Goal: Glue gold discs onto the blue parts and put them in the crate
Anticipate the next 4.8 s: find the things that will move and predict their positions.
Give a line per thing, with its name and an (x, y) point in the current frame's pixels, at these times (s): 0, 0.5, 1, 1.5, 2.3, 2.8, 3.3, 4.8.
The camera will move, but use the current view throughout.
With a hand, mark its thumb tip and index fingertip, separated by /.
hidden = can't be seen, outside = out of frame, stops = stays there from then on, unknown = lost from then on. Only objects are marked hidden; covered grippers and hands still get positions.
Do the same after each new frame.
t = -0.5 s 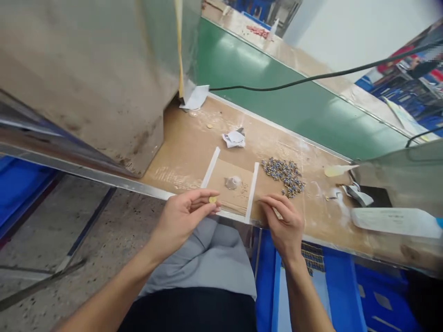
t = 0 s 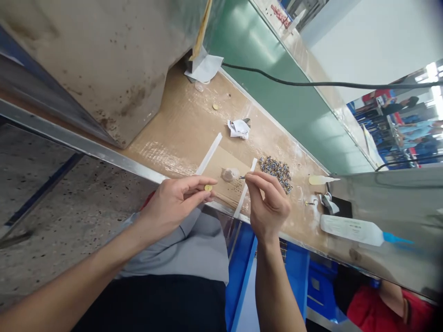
gold disc: (208, 188) (207, 188) (207, 188) (208, 187) (215, 201) (224, 209) (225, 212) hidden
small blue and brass part: (243, 177) (236, 173) (238, 173) (240, 176) (243, 195) (232, 210) (232, 211) (228, 227)
left hand: (213, 191)/(216, 182) (210, 191)/(216, 183) (209, 191)/(216, 183) (210, 191)/(217, 182) (218, 204)/(225, 196) (226, 215)/(241, 199) (227, 217)/(243, 203) (224, 230)/(234, 232)
right hand: (253, 180)/(245, 178) (248, 175)/(237, 174) (250, 174)/(240, 172) (250, 176)/(242, 175) (251, 196)/(250, 193) (240, 212)/(238, 210) (240, 213)/(238, 213) (235, 240)/(229, 239)

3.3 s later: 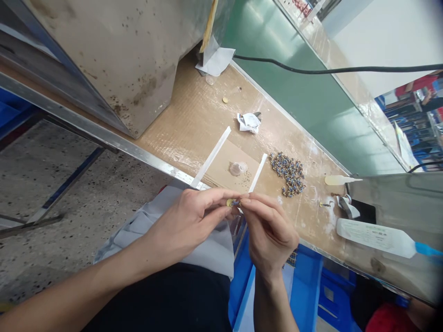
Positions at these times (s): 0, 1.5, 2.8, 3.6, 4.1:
gold disc: (230, 203) hidden hidden (286, 240) (285, 238)
small blue and brass part: (236, 202) (232, 218) hidden (290, 237) (290, 234)
left hand: (232, 208)/(249, 195) (227, 221)/(238, 224) (251, 229)/(258, 202) (289, 247)/(280, 234) (286, 240)/(280, 234)
right hand: (245, 205)/(242, 203) (239, 231)/(232, 229) (253, 237)/(264, 236) (295, 239)/(300, 237) (299, 235)/(300, 234)

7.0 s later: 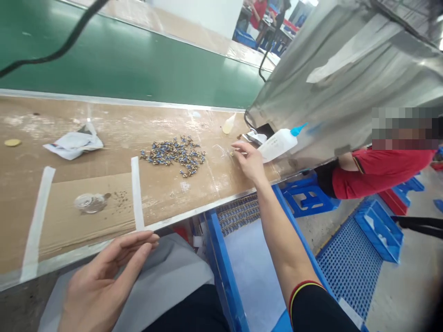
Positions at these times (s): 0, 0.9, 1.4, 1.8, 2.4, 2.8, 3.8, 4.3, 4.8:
gold disc: hidden (130, 246) (135, 244) (137, 244) (134, 244) (134, 241) (143, 242) hidden hidden
small blue and brass part: hidden (137, 240) (142, 237) (144, 237) (139, 240) (141, 239) (144, 247) hidden hidden
right hand: (236, 150)/(232, 146) (132, 242)/(140, 233) (139, 237)/(147, 229) (139, 237)/(148, 231) (137, 242)/(142, 237) (142, 243)/(139, 237) (153, 253)/(141, 254) (280, 213)/(276, 213) (266, 207)/(268, 209)

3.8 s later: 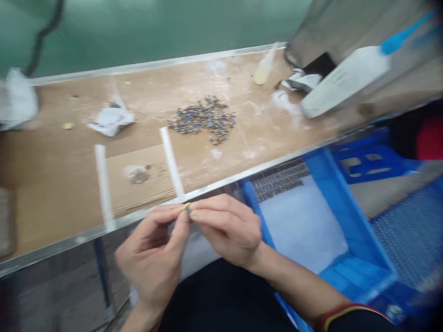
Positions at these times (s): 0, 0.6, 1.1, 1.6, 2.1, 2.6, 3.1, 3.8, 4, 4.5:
blue part with gold disc attached: hidden hidden hidden hidden hidden hidden hidden (256, 215) (243, 216) (211, 221)
right hand: (198, 218)/(188, 219) (331, 180)/(324, 180) (307, 174)/(310, 176) (304, 176)/(307, 177) (288, 161)/(284, 160) unknown

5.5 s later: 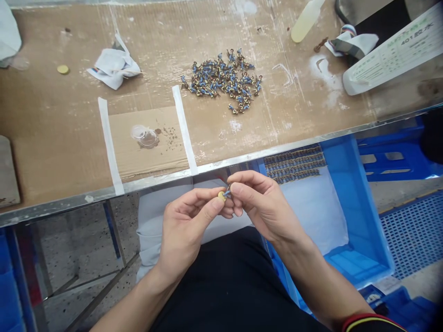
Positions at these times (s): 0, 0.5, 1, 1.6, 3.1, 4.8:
blue part with gold disc attached: (225, 195) (226, 195) (226, 195) (226, 196) (284, 180) hidden
left hand: (226, 198)/(229, 193) (226, 198)/(229, 194) (227, 200)/(225, 196) (225, 201)/(227, 195) (270, 199)/(257, 182) (254, 198)/(250, 192)
right hand: (231, 186)/(230, 183) (232, 186)/(232, 183) (230, 189)/(233, 185) (232, 190)/(234, 186) (292, 176)/(292, 172) (304, 141)/(301, 151)

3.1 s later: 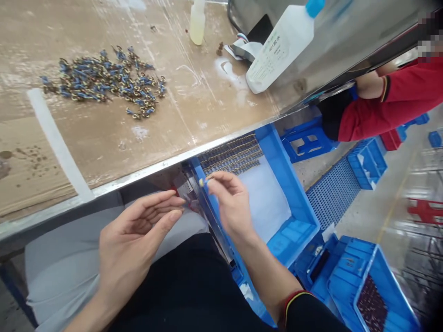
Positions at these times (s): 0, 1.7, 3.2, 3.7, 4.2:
left hand: (181, 211)/(172, 195) (171, 213)/(173, 205) unknown
right hand: (209, 179)/(212, 174) (232, 139)/(233, 149) unknown

